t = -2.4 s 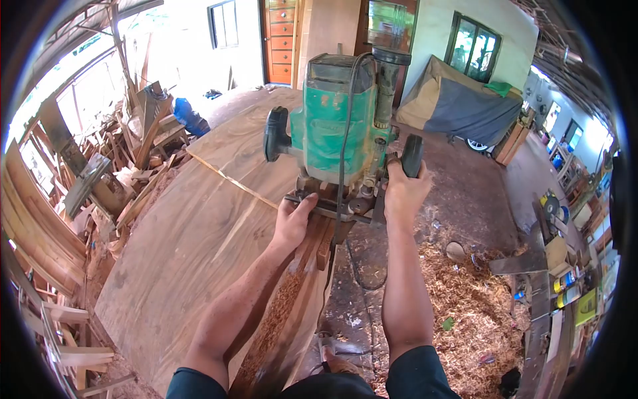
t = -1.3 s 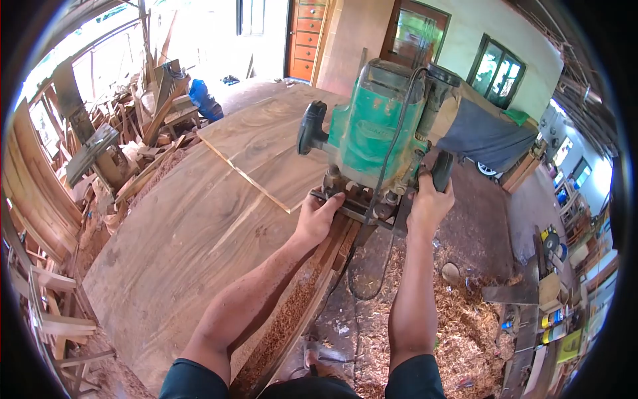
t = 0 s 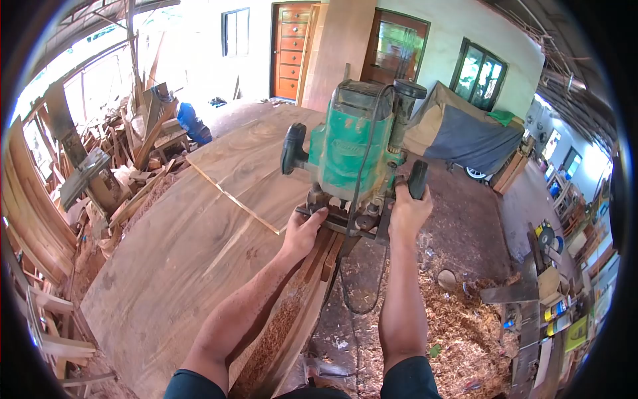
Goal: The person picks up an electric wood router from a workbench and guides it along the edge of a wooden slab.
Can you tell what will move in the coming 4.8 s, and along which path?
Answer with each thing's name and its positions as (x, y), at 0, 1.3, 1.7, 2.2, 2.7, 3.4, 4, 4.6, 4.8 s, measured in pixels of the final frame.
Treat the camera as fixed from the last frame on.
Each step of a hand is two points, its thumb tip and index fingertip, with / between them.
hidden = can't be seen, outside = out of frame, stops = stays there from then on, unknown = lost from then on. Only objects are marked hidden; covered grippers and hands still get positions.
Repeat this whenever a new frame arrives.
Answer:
green electric wood router: (354, 157) (358, 198) (345, 203) (348, 199) (352, 209) (341, 209) stops
left hand: (324, 209)/(325, 208) (297, 182)/(294, 181) (284, 184)/(283, 183) (284, 186)/(285, 186) (279, 191)/(269, 183) outside outside outside outside
right hand: (402, 181)/(405, 183) (419, 224)/(421, 222) (407, 232)/(412, 221) (406, 242)/(418, 207) (410, 236)/(428, 209) (405, 234)/(420, 207) (409, 234)/(420, 215) (408, 234)/(418, 213) (410, 234)/(423, 211)

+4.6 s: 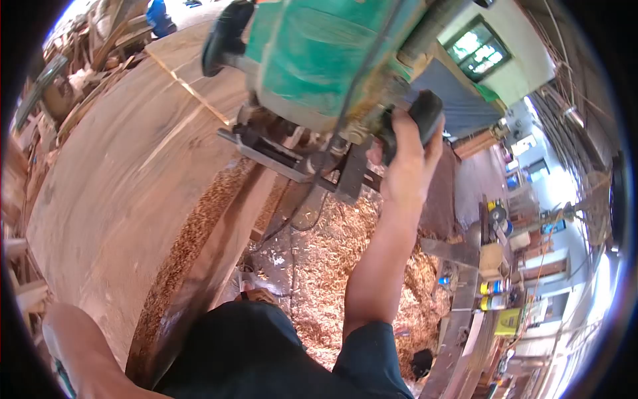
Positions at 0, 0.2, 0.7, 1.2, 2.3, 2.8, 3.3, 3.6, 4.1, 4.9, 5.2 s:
green electric wood router: (321, 66) (320, 65) (316, 64) (318, 65) (336, 66) (323, 53) (329, 56) stops
right hand: (398, 110)/(410, 97) (401, 112)/(417, 97) (400, 112)/(415, 96) (403, 112)/(414, 98) (420, 113)/(425, 100) outside outside outside outside outside outside

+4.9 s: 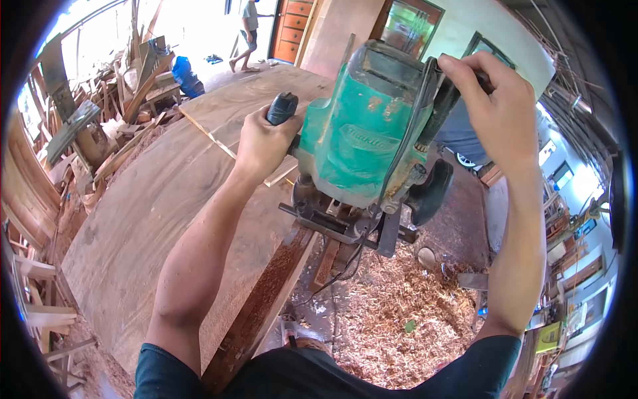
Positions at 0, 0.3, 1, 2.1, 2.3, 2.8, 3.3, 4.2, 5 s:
green electric wood router: (366, 146) (366, 146) (366, 145) (367, 146) (368, 146) (365, 146) (363, 148) (365, 144) (355, 136)
right hand: (449, 72)/(458, 66) (452, 71)/(452, 66) (461, 60)/(447, 70) (456, 67)/(458, 78) (463, 68)/(463, 76) (454, 61)/(453, 73) (430, 192)/(429, 186) (434, 181)/(426, 170) (416, 173)/(434, 156)

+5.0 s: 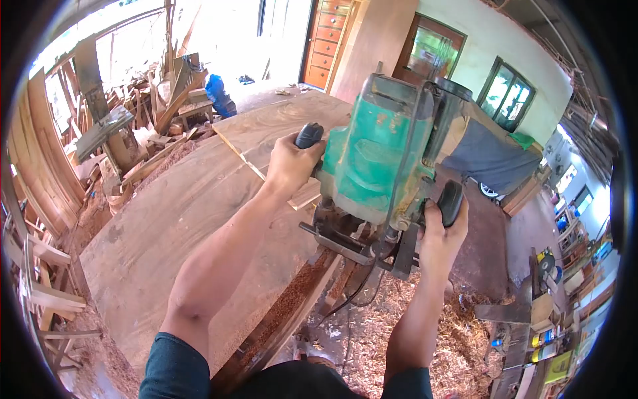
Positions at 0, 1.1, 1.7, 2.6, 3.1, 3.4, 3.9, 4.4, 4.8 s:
green electric wood router: (379, 170) (368, 171) (369, 177) stops
left hand: (323, 144)/(316, 151) (314, 145)/(309, 145) (315, 147)/(309, 145) (318, 227)/(313, 227) (321, 225)/(314, 229) (318, 228)/(313, 230) (316, 232)/(315, 230) (320, 231)/(318, 230) (323, 228)/(318, 229)
right hand: (431, 204)/(448, 188) (420, 210)/(443, 191) (420, 217)/(441, 202) (415, 212)/(426, 212) (416, 214)/(422, 215) stops

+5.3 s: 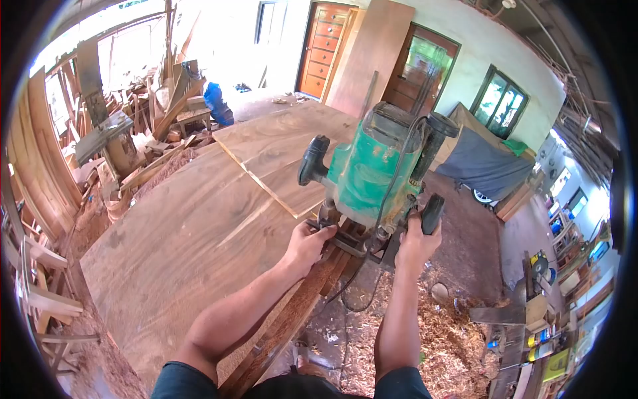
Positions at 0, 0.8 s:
left hand: (334, 225)/(332, 230) (344, 213)/(345, 219)

